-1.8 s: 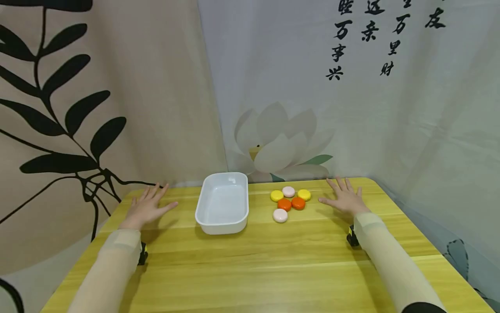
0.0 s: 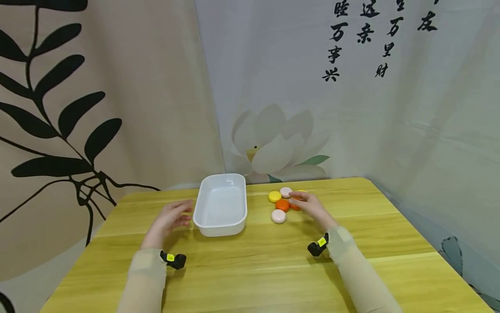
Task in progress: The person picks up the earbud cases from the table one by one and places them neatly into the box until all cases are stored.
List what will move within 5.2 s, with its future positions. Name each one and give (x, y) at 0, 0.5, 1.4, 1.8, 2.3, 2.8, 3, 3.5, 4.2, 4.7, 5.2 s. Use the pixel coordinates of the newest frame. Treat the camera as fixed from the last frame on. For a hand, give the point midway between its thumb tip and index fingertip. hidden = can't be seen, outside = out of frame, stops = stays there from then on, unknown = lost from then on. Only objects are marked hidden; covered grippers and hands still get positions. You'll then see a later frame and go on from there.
right hand: (285, 197) (298, 191) (296, 198) (295, 202) (297, 201) (295, 201) (292, 201) stops

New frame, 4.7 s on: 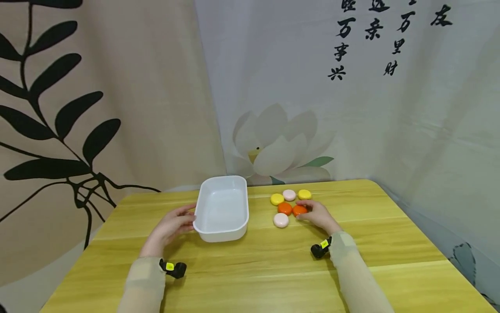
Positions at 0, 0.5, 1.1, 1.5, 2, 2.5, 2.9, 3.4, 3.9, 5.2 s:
orange round earbud case: (300, 210) (301, 209) (302, 206) (303, 203) (304, 203) (303, 203) (305, 204) (302, 199) (302, 197) (304, 190)
right hand: (291, 209) (293, 207) (295, 204) (296, 202) (296, 202) (296, 201) (297, 201) (294, 198) (294, 195) (295, 189)

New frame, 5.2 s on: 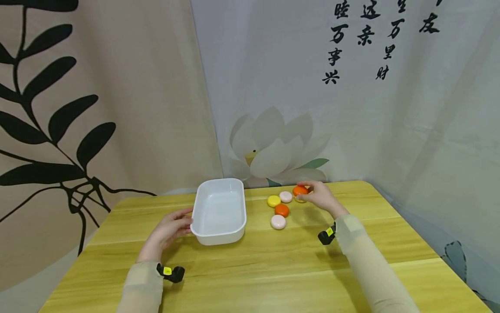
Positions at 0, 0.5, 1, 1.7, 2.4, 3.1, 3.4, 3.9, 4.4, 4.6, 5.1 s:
orange round earbud case: (300, 191) (300, 188) (299, 185) (297, 180) (296, 177) (294, 176) (294, 175) (292, 173) (293, 171) stops
right hand: (292, 190) (292, 187) (291, 185) (289, 180) (288, 177) (286, 175) (285, 174) (284, 172) (285, 170) (284, 171) (281, 171)

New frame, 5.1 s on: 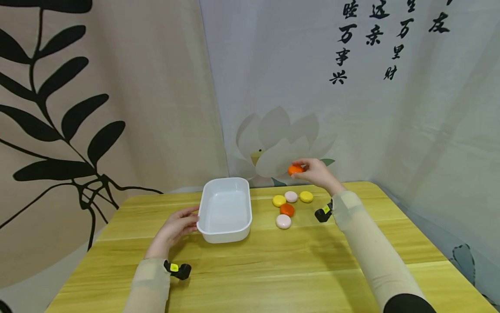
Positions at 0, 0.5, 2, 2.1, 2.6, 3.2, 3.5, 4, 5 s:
orange round earbud case: (295, 170) (293, 168) (277, 165) (275, 164) (269, 165) (260, 163) (258, 164) (250, 163) (239, 162)
right hand: (287, 170) (285, 168) (268, 165) (267, 164) (261, 165) (252, 164) (248, 164) (241, 163) (230, 162)

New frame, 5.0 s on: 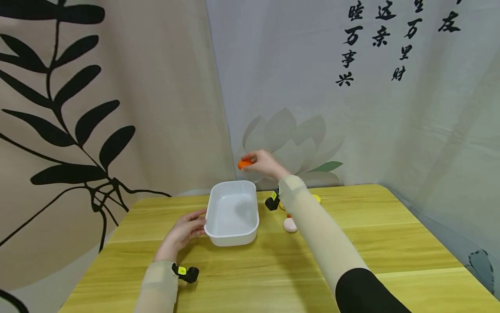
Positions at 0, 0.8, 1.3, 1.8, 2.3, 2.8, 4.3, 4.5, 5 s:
orange round earbud case: (245, 164) (237, 167) (236, 170) (233, 174) (229, 180) (231, 182) (231, 193) (232, 194) (227, 201)
right hand: (237, 165) (229, 168) (228, 170) (226, 175) (223, 180) (224, 183) (225, 194) stops

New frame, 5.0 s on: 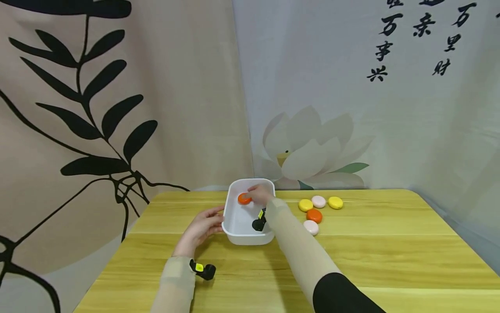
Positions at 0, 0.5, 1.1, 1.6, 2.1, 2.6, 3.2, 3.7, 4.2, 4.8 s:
right hand: (241, 194) (238, 192) (253, 180) (294, 177) (323, 180) (334, 187) (333, 193) (330, 196) (328, 198) (328, 200)

